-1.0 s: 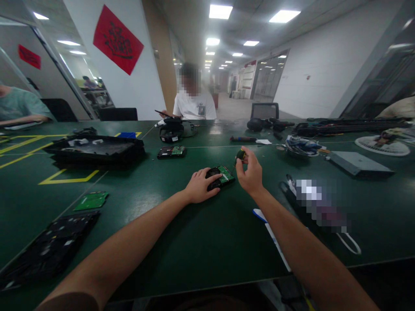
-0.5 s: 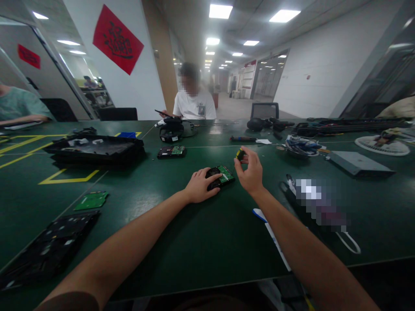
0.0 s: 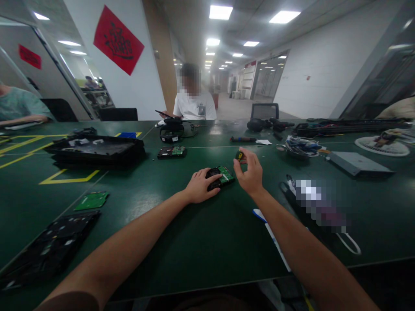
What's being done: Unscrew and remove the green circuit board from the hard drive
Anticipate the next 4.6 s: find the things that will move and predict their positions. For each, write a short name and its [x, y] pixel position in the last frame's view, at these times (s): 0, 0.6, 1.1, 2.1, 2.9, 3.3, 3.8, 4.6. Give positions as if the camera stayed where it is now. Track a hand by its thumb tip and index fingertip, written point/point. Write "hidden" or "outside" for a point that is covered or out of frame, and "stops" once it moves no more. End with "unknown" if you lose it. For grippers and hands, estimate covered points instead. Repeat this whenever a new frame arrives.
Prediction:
right hand: [237, 161]/[240, 148] [237, 160]/[242, 147] [237, 160]/[241, 148] [238, 160]/[242, 146] [238, 160]/[241, 146] [238, 160]/[241, 146] [234, 158]/[238, 150] [246, 149]/[238, 153]

